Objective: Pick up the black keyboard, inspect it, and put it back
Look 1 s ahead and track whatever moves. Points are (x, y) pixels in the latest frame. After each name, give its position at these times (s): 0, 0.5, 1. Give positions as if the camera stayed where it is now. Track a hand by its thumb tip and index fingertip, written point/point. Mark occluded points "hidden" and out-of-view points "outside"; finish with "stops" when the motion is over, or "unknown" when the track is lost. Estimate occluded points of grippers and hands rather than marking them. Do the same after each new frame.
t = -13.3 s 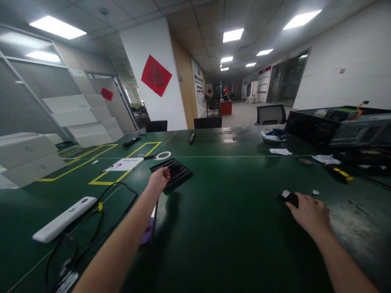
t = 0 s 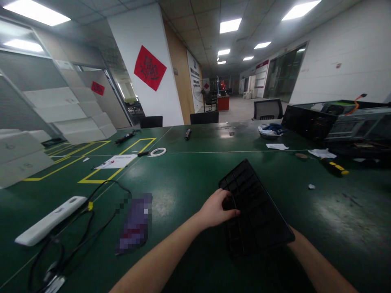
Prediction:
black keyboard: (254, 209) (176, 162) (152, 169)
left hand: (238, 215)/(234, 199) (176, 164)/(169, 168) (154, 169)/(150, 168)

